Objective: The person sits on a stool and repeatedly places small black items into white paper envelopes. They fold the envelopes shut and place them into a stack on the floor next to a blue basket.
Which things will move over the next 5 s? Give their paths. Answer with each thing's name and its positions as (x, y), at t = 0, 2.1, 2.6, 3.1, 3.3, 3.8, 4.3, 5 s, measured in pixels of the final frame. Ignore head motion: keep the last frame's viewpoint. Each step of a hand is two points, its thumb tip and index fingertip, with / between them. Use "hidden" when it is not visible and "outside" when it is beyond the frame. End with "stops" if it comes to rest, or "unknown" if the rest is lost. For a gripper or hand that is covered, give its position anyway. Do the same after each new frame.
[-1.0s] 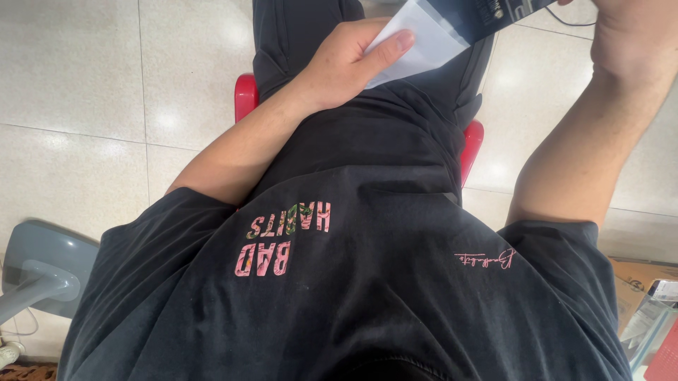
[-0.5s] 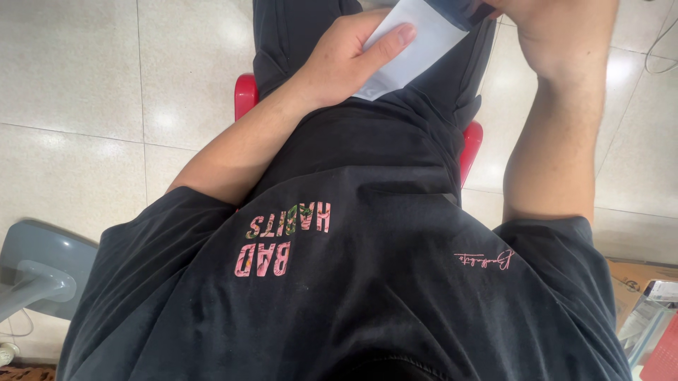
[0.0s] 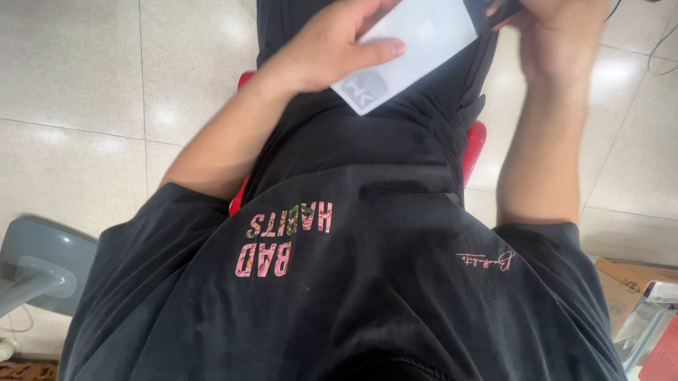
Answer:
white paper envelope: (408, 48) hidden (390, 21) (393, 20) (393, 20) (393, 22) (393, 21) (391, 27)
black screen protector: (493, 13) (400, 33) (413, 38) (415, 35) (416, 35) (415, 38) (411, 42) (411, 47)
right hand: outside (411, 46)/(416, 48) (406, 43)/(425, 24) (407, 42)/(425, 21) (404, 41)/(423, 21) (405, 40)/(417, 25) (409, 35)/(416, 26) (411, 34)/(421, 17)

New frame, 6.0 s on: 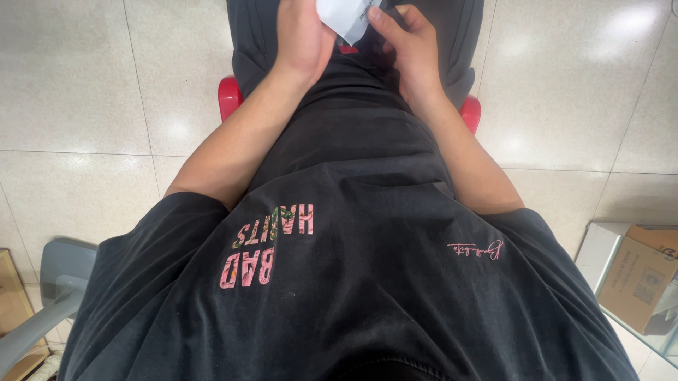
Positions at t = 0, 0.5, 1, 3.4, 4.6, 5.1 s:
white paper envelope: (345, 15) (352, 8) (364, 10) outside outside outside
black screen protector: (379, 32) (374, 27) (374, 36) hidden outside outside
left hand: outside (366, 1)/(365, 18) (372, 20)/(371, 18) outside (390, 6)/outside (376, 3)/outside
right hand: (374, 17)/(383, 28) (380, 9)/(388, 30) (405, 0)/outside outside outside outside

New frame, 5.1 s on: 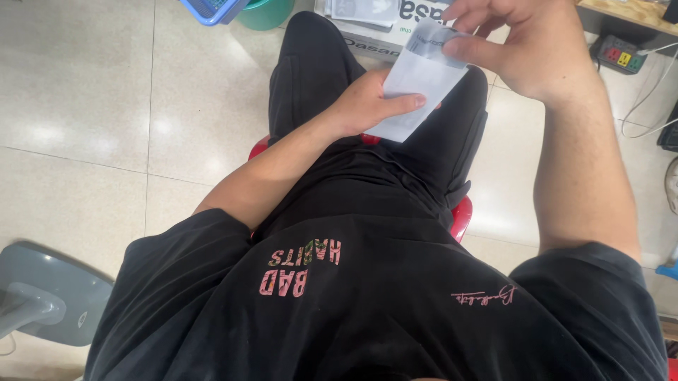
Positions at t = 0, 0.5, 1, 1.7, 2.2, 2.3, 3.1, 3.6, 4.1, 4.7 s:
white paper envelope: (420, 83) (411, 86) (393, 103) outside outside outside outside outside outside hidden
white paper envelope: (363, 8) (363, 8) (363, 8) (363, 8) (363, 8) (363, 8) (360, 6) (372, 13) (414, 31) (397, 131)
left hand: (424, 104)/(435, 97) (416, 105)/(426, 100) (408, 105)/(411, 99) (359, 38)/(343, 21) (350, 58)/(336, 64) (351, 57)/(336, 65) (342, 50)/(327, 60) (334, 50)/(323, 58) outside/(342, 4) (410, 123)/(404, 119)
right hand: (448, 51)/(454, 28) (446, 42)/(450, 15) (420, 102)/(428, 42) (416, 27)/(411, 26) outside outside (378, 16)/(387, 33) (394, 31)/(395, 37) (441, 45)/(441, 46) (413, 128)/(413, 125)

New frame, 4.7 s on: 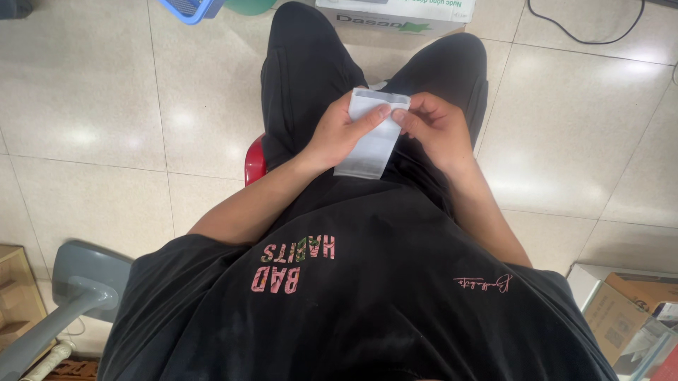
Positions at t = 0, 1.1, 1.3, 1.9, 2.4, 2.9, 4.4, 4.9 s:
white paper envelope: (371, 133) (380, 139) (380, 143) (383, 138) (397, 138) (366, 118) (352, 53) (355, 132)
black screen protector: hidden hidden hidden (400, 92) (460, 54) (400, 115) (374, 34) (361, 42)
left hand: (391, 117)/(388, 111) (400, 130)/(392, 130) (398, 126)/(401, 122) (396, 121)/(376, 134) (400, 136)/(433, 134) (378, 72)/(436, 95) (319, 0)/outside outside/(395, 2)
right hand: (399, 119)/(399, 116) (411, 108)/(409, 107) (406, 112)/(406, 115) (425, 86)/(428, 95) outside/(547, 21) (432, 67)/(432, 79) (356, 179)/(357, 106) (429, 132)/(457, 45)

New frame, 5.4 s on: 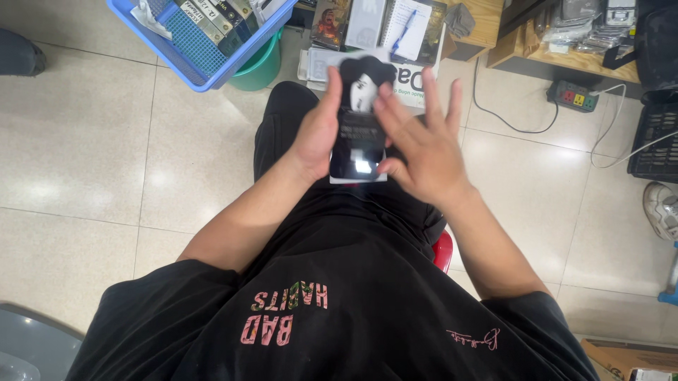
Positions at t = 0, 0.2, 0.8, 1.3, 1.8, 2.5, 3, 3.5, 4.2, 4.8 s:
white paper envelope: (358, 119) (330, 102) (338, 101) (349, 108) (362, 107) (357, 120) (361, 122) (376, 87) (380, 91) (374, 136)
black screen protector: (361, 116) (348, 99) (354, 101) (367, 108) (377, 127) (377, 125) (388, 136) (374, 132) (367, 137) (374, 136)
left hand: (334, 74)/(384, 101) (312, 54)/(375, 70) (316, 74)/(382, 79) (335, 77)/(386, 76) (362, 102)/(401, 101) (371, 109)/(390, 108) (356, 99)/(380, 103) (358, 104)/(405, 119) (361, 96)/(394, 136) (372, 94)/(404, 136)
right hand: (382, 178)/(380, 107) (368, 212)/(354, 151) (370, 167)/(383, 98) (378, 156)/(402, 86) (379, 162)/(402, 87) (369, 152)/(385, 120) (412, 140)/(402, 145) (390, 145)/(394, 142) (392, 173)/(393, 122) (406, 164)/(407, 108)

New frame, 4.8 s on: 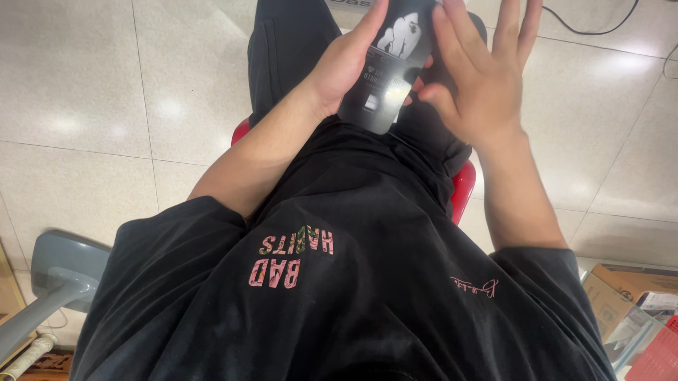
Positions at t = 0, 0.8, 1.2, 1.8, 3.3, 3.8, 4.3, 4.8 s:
white paper envelope: (390, 64) (372, 61) (364, 60) (369, 57) (377, 71) (388, 77) stops
black screen protector: (390, 64) (379, 76) (373, 66) (365, 58) outside (479, 21) (470, 29) (471, 30)
left hand: outside/(430, 60) (373, 14)/(407, 63) (360, 5)/(396, 39) (332, 6)/(397, 40) (385, 56)/(388, 42) (398, 71)/(400, 66) stops
right hand: (429, 103)/(438, 18) (386, 101)/(388, 14) (393, 103)/(395, 13) (408, 89)/(424, 25) (636, 2)/(614, 14) (571, 5)/(565, 25) (555, 8)/(543, 32) (538, 17)/(540, 51)

